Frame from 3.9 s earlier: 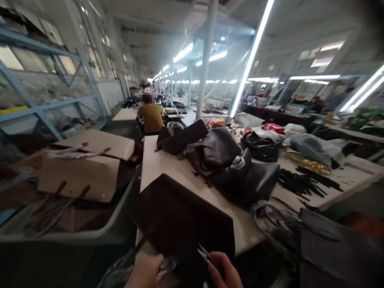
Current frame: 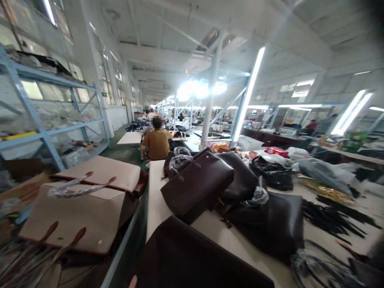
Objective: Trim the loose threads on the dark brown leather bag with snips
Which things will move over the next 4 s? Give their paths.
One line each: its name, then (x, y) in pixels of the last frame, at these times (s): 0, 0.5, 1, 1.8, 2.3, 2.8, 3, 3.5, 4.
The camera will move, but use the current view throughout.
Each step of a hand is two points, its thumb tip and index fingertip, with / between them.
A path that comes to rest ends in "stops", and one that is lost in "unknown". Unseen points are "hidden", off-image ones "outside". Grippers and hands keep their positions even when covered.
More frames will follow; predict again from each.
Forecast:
metal thread snips: hidden hidden outside outside outside outside outside (155, 285) (152, 286)
dark brown leather tote bag: hidden hidden outside outside outside outside outside (204, 287) outside

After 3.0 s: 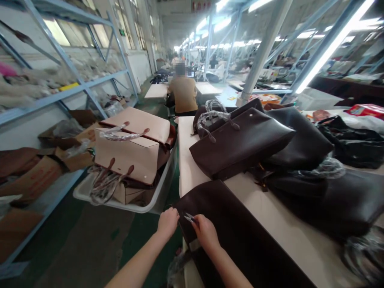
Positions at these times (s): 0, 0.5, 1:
dark brown leather tote bag: (234, 236) (234, 228) (232, 229)

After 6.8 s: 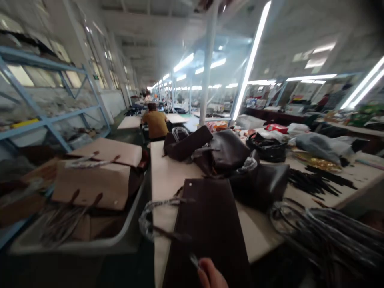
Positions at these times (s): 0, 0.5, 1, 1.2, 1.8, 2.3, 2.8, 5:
metal thread snips: hidden outside outside outside outside (243, 267) (195, 211) outside
dark brown leather tote bag: hidden (210, 243) (212, 245) (211, 246) (212, 248) (233, 248) (223, 216) (206, 243)

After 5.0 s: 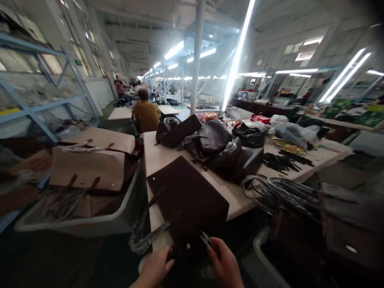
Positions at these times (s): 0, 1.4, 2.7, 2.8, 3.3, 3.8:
metal thread snips: (206, 240) (193, 250) (196, 227) (190, 217) (159, 179) (153, 178)
dark brown leather tote bag: (187, 200) (188, 200) (188, 200) (188, 200) (185, 184) (181, 180)
left hand: (174, 267)/(173, 257) (163, 260)/(165, 263) (154, 254)/(155, 259) (149, 231)/(150, 235) (150, 179)/(150, 180) (146, 180)/(148, 183)
right hand: (208, 253)/(208, 246) (199, 256)/(197, 252) (199, 231)/(198, 231) (193, 220)/(192, 219) (162, 181)/(161, 180) (156, 179)/(156, 179)

